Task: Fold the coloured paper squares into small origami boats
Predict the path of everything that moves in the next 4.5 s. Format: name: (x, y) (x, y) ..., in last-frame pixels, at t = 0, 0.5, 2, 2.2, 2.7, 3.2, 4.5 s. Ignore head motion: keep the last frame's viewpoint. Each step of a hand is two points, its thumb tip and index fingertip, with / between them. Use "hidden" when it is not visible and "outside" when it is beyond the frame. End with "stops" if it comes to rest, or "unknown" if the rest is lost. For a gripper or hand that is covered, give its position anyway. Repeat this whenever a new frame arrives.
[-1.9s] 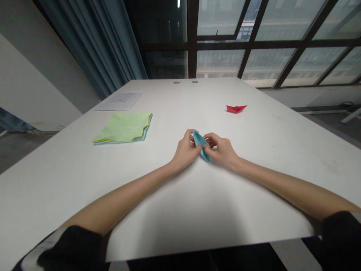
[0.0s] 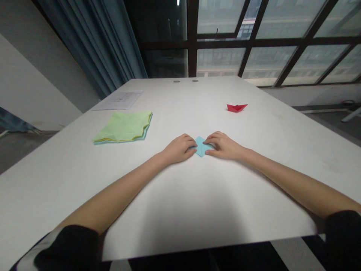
left hand: (197, 150)/(199, 149) (199, 148)/(198, 151) (191, 147)/(197, 145) (191, 141)/(194, 139) (194, 144)/(194, 141) (195, 147)/(196, 144) (198, 147)/(195, 140)
right hand: (206, 153)/(203, 144) (206, 146)/(204, 147) (214, 147)/(202, 144) (212, 149)/(203, 141) (211, 142)/(209, 140) (210, 147)/(207, 144) (206, 147)/(206, 144)

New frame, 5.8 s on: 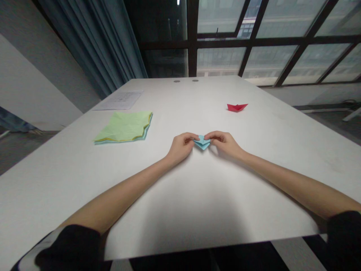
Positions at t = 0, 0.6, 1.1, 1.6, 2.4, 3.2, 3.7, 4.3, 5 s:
light blue origami paper boat: (202, 142) (201, 146) (201, 146) (204, 145) (203, 137) (201, 134) (203, 139) (203, 140) (201, 146)
left hand: (192, 143)/(199, 140) (197, 148)/(200, 147) (197, 148)/(197, 142) (198, 142)/(201, 136) (200, 139)/(201, 133) (203, 139)/(200, 137) (203, 139)/(199, 139) (199, 139)/(196, 136) (196, 148)/(197, 143)
right hand: (210, 141)/(205, 140) (206, 148)/(203, 147) (206, 149)/(203, 140) (207, 139)/(208, 138) (207, 138)/(208, 139) (203, 145)/(204, 143) (204, 146)/(205, 147) (209, 147)/(210, 146) (204, 148)/(203, 143)

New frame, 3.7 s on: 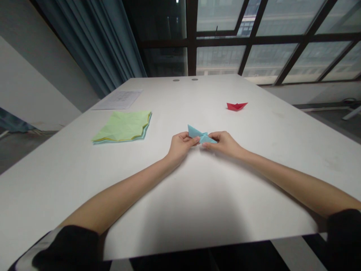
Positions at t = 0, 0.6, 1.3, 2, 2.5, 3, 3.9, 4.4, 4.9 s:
light blue origami paper boat: (202, 137) (202, 139) (201, 145) (199, 145) (224, 117) (238, 112) stops
left hand: (202, 138)/(198, 138) (198, 138)/(195, 134) (196, 147)/(197, 142) (197, 147)/(197, 142) (194, 147)/(189, 134) unknown
right hand: (203, 145)/(204, 146) (208, 145)/(209, 145) (203, 146)/(202, 142) (205, 144)/(203, 144) (231, 118)/(228, 118) (242, 114)/(239, 113) (235, 107)/(235, 104) (205, 151)/(201, 134) (206, 152)/(203, 136)

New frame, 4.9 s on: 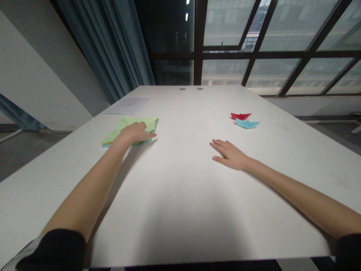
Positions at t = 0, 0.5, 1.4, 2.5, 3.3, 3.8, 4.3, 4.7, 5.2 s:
light green paper square: (133, 126) (133, 128) (178, 147) (203, 150) (206, 147) (207, 156) stops
left hand: (157, 134)/(146, 128) (147, 136)/(144, 136) (196, 154)/(198, 153) (193, 151)/(192, 142) (185, 146)/(186, 141) (183, 146)/(188, 146) (191, 149)/(196, 146) (200, 162)/(202, 147) (195, 162)/(198, 146)

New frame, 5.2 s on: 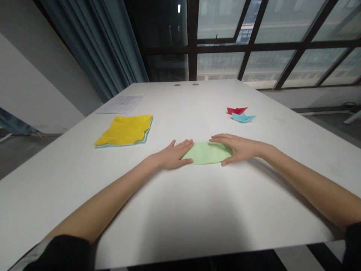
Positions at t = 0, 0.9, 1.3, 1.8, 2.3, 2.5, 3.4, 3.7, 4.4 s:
light green paper square: (204, 153) (206, 149) (207, 151) (201, 152) (201, 146) (202, 146) (202, 153) (202, 158) (202, 158)
left hand: (192, 162)/(195, 143) (186, 149)/(186, 129) (183, 157)/(180, 138) (173, 149)/(177, 139) (172, 146)/(177, 135) (171, 145)/(173, 143) (187, 146)/(191, 141) (196, 159)/(199, 145) (190, 160)/(191, 143)
right hand: (223, 165)/(209, 141) (224, 131)/(224, 135) (228, 129)/(230, 136) (226, 146)/(223, 140) (227, 145)/(223, 142) (227, 145)/(224, 140) (217, 144)/(209, 141) (207, 162)/(199, 145) (219, 165)/(209, 151)

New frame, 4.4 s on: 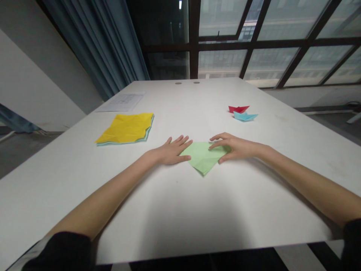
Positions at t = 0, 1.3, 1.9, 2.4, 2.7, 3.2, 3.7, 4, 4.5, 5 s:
light green paper square: (203, 156) (204, 143) (203, 144) (207, 154) (209, 156) (206, 154) (206, 153) (207, 154) (208, 151) (209, 150)
left hand: (191, 158)/(193, 141) (185, 146)/(178, 135) (180, 142)/(181, 140) (177, 144)/(184, 147) (192, 148)/(198, 147) (201, 161)/(203, 144) (200, 159)/(201, 145) (199, 155)/(197, 156) (197, 150)/(193, 141) (194, 148)/(195, 133)
right hand: (220, 163)/(210, 149) (223, 138)/(227, 140) (222, 144)/(227, 142) (230, 140)/(222, 144) (218, 149)/(210, 147) (214, 166)/(205, 146) (216, 165)/(207, 147) (219, 150)/(210, 141) (216, 149)/(217, 136) (217, 148)/(215, 136)

